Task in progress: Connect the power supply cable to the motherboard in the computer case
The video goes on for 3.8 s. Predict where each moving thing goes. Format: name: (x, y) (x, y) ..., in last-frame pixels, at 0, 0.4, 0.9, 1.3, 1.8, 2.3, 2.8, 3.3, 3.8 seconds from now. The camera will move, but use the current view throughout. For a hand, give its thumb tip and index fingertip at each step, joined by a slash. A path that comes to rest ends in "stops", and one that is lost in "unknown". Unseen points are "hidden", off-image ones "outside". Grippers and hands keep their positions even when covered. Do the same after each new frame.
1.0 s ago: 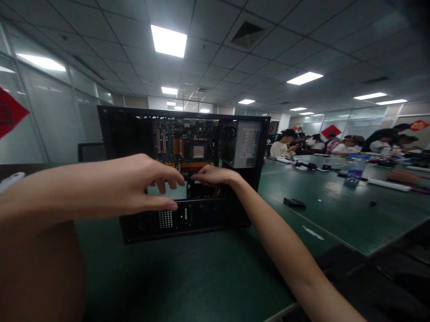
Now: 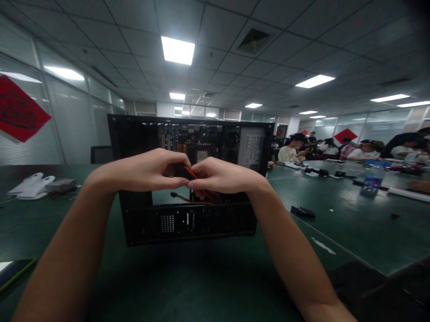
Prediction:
multicolored power supply cable bundle with black connector: (200, 187) (217, 186) (220, 180) (216, 173) (214, 170) (210, 174) (213, 174) (212, 170) (210, 171)
left hand: (189, 185)/(191, 176) (186, 221)/(184, 223) (186, 214)/(191, 219) (195, 171)/(200, 164) (195, 164)/(203, 135) (200, 178)/(215, 153) (204, 175)/(214, 145) (210, 179)/(212, 151) (207, 181)/(212, 154)
right hand: (185, 187)/(194, 193) (199, 173)/(215, 181) (198, 159)/(207, 167) (200, 149)/(208, 153) (201, 149)/(204, 134) (200, 172)/(187, 147) (206, 169)/(189, 136) (211, 172)/(186, 133) (211, 177)/(184, 140)

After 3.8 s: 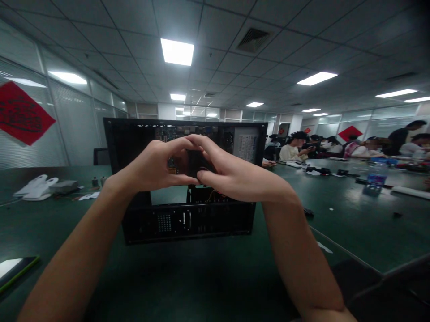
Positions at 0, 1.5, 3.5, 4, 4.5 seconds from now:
multicolored power supply cable bundle with black connector: (201, 172) (214, 165) (200, 193) (198, 192) (196, 192)
left hand: (198, 182)/(203, 155) (199, 147)/(200, 141) unknown
right hand: (200, 178)/(174, 143) (197, 143)/(197, 125) (207, 187)/(205, 187) (203, 183)/(202, 183) (200, 185)/(200, 185)

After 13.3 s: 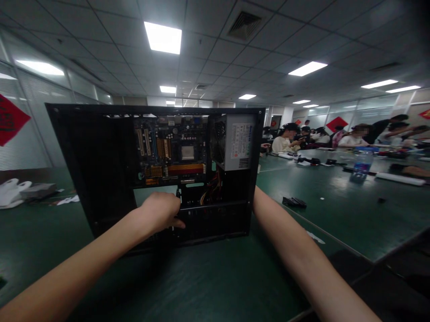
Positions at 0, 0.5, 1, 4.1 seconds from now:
multicolored power supply cable bundle with black connector: (211, 189) (211, 189) (204, 190) (201, 170)
black open computer case: (169, 176) (164, 178) (164, 183) (164, 183)
left hand: (182, 227)/(170, 215) (184, 225)/(173, 215) (193, 194)/(183, 194) unknown

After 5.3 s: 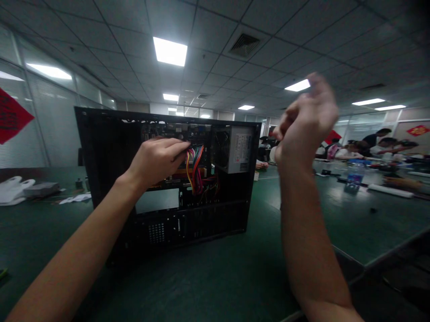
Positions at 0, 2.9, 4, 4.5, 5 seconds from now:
multicolored power supply cable bundle with black connector: (196, 165) (188, 196) (192, 194) stops
right hand: (248, 109)/(222, 116) (193, 187)/(188, 184) (198, 184)/(197, 188) (198, 183)/(196, 186) (199, 182)/(199, 185)

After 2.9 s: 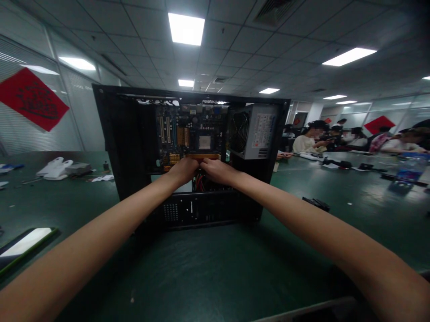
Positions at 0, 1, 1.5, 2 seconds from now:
right hand: (206, 171)/(201, 169) (211, 169)/(209, 172) (211, 168)/(209, 171) (211, 166)/(212, 169)

